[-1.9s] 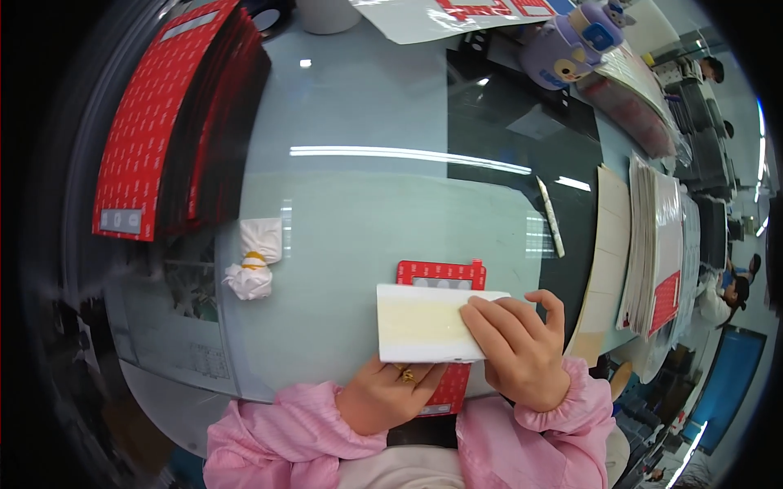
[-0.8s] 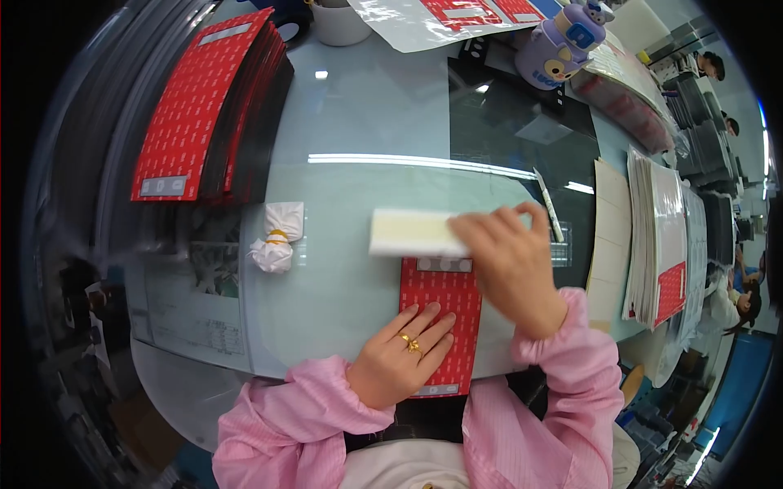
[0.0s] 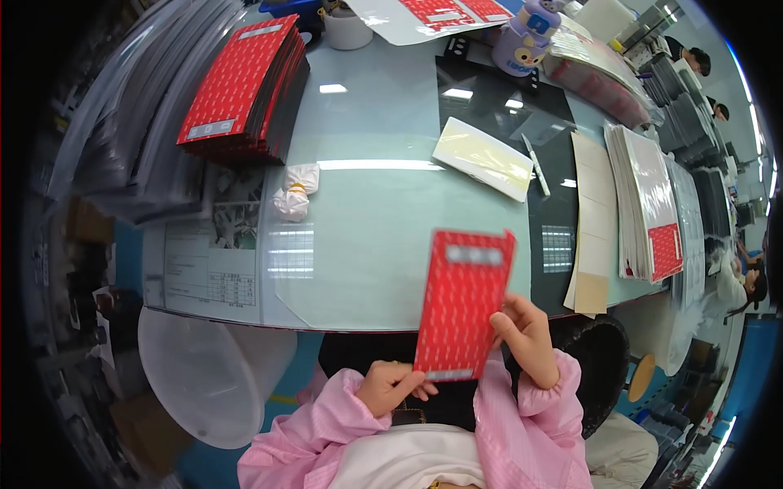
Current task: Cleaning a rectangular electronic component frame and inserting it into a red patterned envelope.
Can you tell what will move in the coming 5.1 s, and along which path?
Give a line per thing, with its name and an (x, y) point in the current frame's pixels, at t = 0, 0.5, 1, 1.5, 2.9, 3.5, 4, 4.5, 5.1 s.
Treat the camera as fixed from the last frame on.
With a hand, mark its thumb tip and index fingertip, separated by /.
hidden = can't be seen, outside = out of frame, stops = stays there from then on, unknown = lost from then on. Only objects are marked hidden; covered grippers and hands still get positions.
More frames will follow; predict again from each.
rectangular panel with red patterned backing: (464, 306) (415, 388) (423, 393) (414, 389) (418, 373) (421, 378) (423, 378) (417, 375) (416, 378)
left hand: (418, 371)/(428, 384) (384, 397)/(443, 353) (377, 392)/(448, 365) (356, 381)/(439, 357) (356, 330)/(446, 339) (383, 333)/(454, 343) (389, 358)/(452, 354) (353, 349)/(448, 347) (353, 365)/(440, 345)
right hand: (490, 316)/(485, 314) (444, 359)/(442, 324) (421, 358)/(429, 356) (454, 336)/(457, 335) (445, 335)/(449, 294) (404, 334)/(431, 317) (424, 316)/(426, 331) (455, 317)/(453, 322) (473, 300)/(459, 308)

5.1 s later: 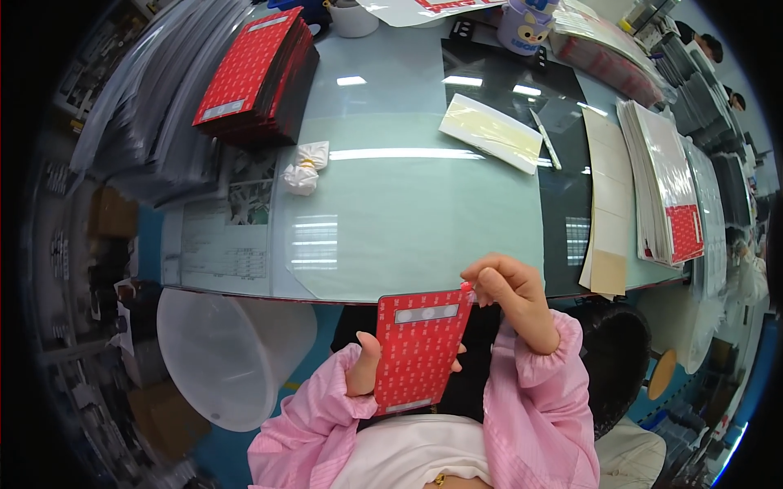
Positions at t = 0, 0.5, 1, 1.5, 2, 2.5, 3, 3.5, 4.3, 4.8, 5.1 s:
rectangular panel with red patterned backing: (420, 351) (421, 353) (417, 352) (412, 353) (415, 349) (418, 350) (417, 348) (414, 344) (422, 341) (431, 351) (370, 280)
left hand: (354, 332)/(449, 321) (362, 346)/(443, 323) (358, 350)/(441, 323) (346, 343)/(441, 323) (363, 358)/(438, 315) (365, 371)/(436, 318) (362, 360)/(438, 314) (352, 333)/(428, 308) (365, 318)/(437, 301) (396, 305)/(429, 303) (404, 248)/(408, 239)
right hand: (480, 270)/(467, 280) (462, 303)/(463, 305) (471, 300)/(461, 303) (471, 296)/(462, 286) (460, 294)/(471, 288) (455, 300)/(465, 299) (453, 296)/(465, 288) (438, 321)/(443, 316) (429, 310)/(433, 298) (448, 294)/(457, 280) (493, 274)/(493, 273)

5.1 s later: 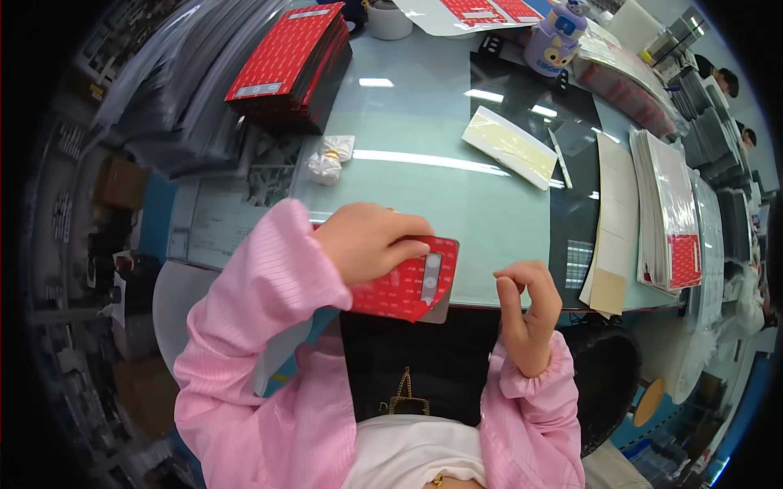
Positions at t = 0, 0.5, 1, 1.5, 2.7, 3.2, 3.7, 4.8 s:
rectangular panel with red patterned backing: (379, 274) (405, 233) (408, 228) (410, 229) (422, 233) (440, 307) (446, 346) (438, 365)
left hand: (415, 246)/(419, 238) (466, 298)/(454, 271) (437, 275)/(432, 274) (441, 287)/(438, 283) (443, 308)/(440, 302) (466, 303)/(452, 281) (456, 328)/(464, 295) (437, 351)/(465, 333)
right hand: (500, 278)/(499, 277) (504, 272)/(504, 269) (500, 276)/(501, 274) (480, 315)/(477, 308) (464, 314)/(460, 306) (516, 295)/(510, 300) (490, 312)/(503, 304) (485, 314)/(481, 331)

